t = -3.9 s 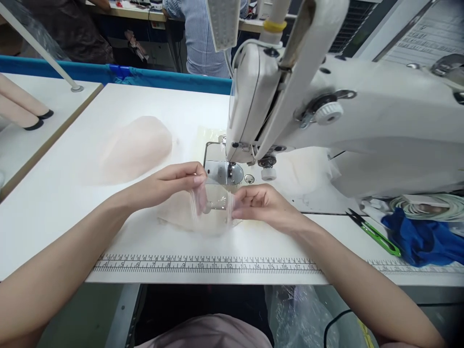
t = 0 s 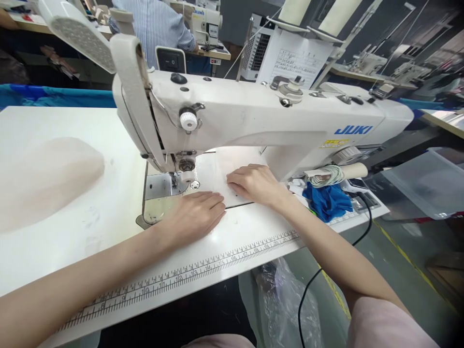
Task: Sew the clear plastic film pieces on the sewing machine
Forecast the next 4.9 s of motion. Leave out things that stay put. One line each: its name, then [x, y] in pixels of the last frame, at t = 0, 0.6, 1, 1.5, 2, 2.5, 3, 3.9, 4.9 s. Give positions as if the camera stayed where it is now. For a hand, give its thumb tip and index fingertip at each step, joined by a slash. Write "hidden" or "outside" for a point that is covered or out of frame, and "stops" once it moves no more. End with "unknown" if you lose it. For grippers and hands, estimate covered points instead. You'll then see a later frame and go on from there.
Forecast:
clear plastic film piece: [233, 169] [236, 170] [240, 173] [208, 283] [161, 260] [171, 241] [169, 241] [168, 244] [163, 252]
left hand: [222, 209]/[224, 207] [234, 191]/[236, 187] [232, 191]/[231, 177] [215, 200]/[216, 203] [153, 209]/[165, 201] [164, 206]/[169, 207] [162, 206]/[168, 208] [163, 206]/[163, 211] [163, 215]/[166, 215]
right hand: [234, 182]/[231, 186] [249, 159]/[240, 158] [257, 155]/[250, 156] [207, 254]/[219, 262] [162, 213]/[173, 219] [174, 207]/[175, 211] [173, 208]/[171, 205] [175, 209]/[170, 206] [174, 224]/[178, 230]

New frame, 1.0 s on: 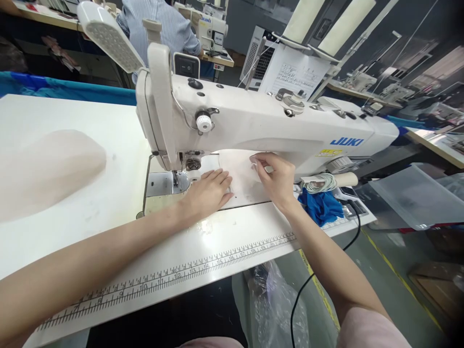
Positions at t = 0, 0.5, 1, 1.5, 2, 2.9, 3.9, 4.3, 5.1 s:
clear plastic film piece: [241, 176] [209, 279] [162, 256] [171, 239] [170, 238] [170, 241] [165, 248] [163, 250] [163, 258]
left hand: [232, 193]/[231, 179] [217, 200]/[217, 204] [157, 206]/[168, 199] [166, 204]/[171, 205] [165, 203]/[170, 206] [166, 203]/[165, 208] [167, 212]/[169, 212] [163, 212]/[166, 213] [168, 219]/[177, 222]
right hand: [258, 160]/[251, 160] [208, 252]/[219, 260] [166, 209]/[175, 217] [176, 205]/[177, 209] [176, 205]/[174, 202] [177, 207]/[173, 204] [177, 221]/[180, 228] stops

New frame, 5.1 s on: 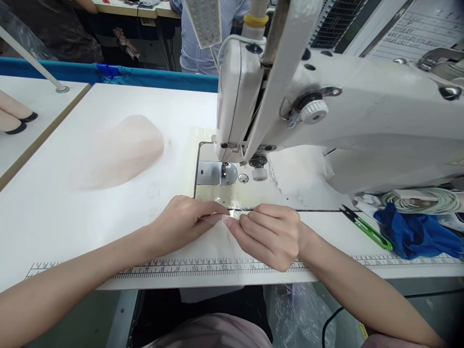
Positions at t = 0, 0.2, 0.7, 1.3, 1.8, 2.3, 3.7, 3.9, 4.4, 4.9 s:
clear plastic film piece: [216, 251] [214, 248] [223, 220] [226, 206] [227, 197] [226, 195] [228, 183] [225, 184] [223, 203] [221, 195]
left hand: [220, 213]/[226, 216] [213, 210]/[223, 212] [219, 206]/[224, 192] [219, 200]/[230, 188] [224, 203]/[229, 182] [225, 203]/[229, 182] [218, 186]/[225, 187] [226, 190]/[211, 199] [220, 207]/[226, 202] [213, 206]/[228, 198]
right hand: [231, 221]/[232, 225] [229, 211]/[228, 214] [227, 186]/[224, 188] [233, 189]/[230, 181] [234, 186]/[233, 180] [235, 185]/[233, 178] [246, 182]/[236, 179] [242, 181]/[235, 182] [236, 203]/[234, 210] [235, 204]/[229, 209]

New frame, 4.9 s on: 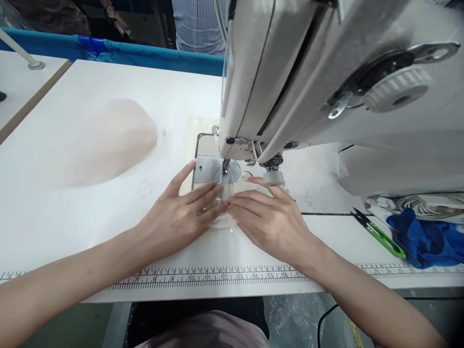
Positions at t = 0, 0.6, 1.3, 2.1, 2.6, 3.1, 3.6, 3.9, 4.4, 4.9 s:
clear plastic film piece: [222, 197] [225, 187] [228, 179] [224, 189] [224, 183] [224, 180] [224, 177] [224, 179] [223, 178] [221, 186]
left hand: [213, 210]/[230, 200] [217, 193]/[231, 181] [225, 180]/[216, 189] [213, 200]/[230, 193] [217, 190]/[230, 180] [215, 189]/[227, 181] [217, 184]/[227, 176] [216, 183]/[227, 175] [221, 197]/[217, 169] [212, 182]/[217, 178]
right hand: [238, 208]/[231, 213] [239, 186]/[231, 189] [241, 175]/[236, 177] [240, 195]/[230, 200] [239, 186]/[230, 188] [240, 187]/[231, 186] [241, 182]/[230, 179] [241, 182]/[229, 179] [244, 183]/[229, 180] [242, 191]/[225, 200]

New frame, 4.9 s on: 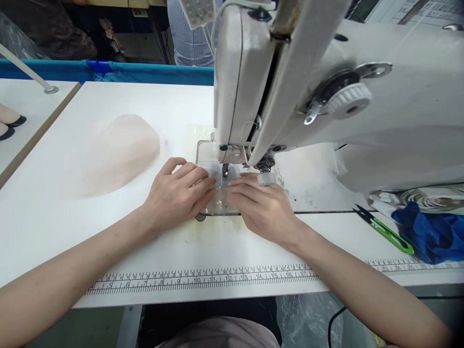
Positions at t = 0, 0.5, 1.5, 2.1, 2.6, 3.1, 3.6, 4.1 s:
left hand: [212, 186]/[217, 182] [216, 190]/[226, 184] [226, 207]/[229, 185] [230, 220]/[229, 185] [223, 210]/[225, 200] [217, 205]/[231, 191] [225, 200]/[226, 198] [216, 209]/[230, 198]
right hand: [242, 194]/[226, 203] [231, 199]/[229, 198] [235, 188]/[234, 182] [237, 191]/[232, 184] [237, 203]/[232, 202] [236, 205]/[229, 205] [233, 206]/[229, 204] [239, 207]/[234, 213]

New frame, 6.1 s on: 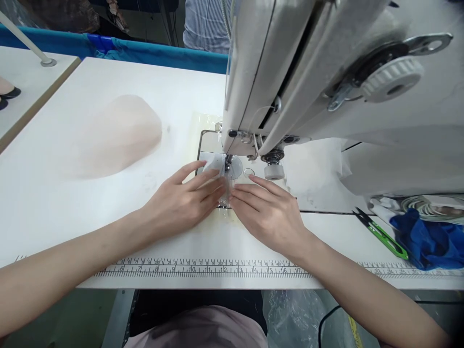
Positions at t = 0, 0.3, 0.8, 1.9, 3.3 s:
clear plastic film piece: [224, 182] [223, 179] [222, 176] [226, 174] [217, 199]
left hand: [215, 198]/[228, 190] [214, 200]/[227, 190] [220, 199]/[228, 184] [221, 185]/[227, 166] [217, 180]/[213, 180]
right hand: [238, 200]/[231, 203] [237, 199]/[231, 201] [238, 191]/[230, 188] [234, 183]/[231, 173] [231, 198]/[229, 198]

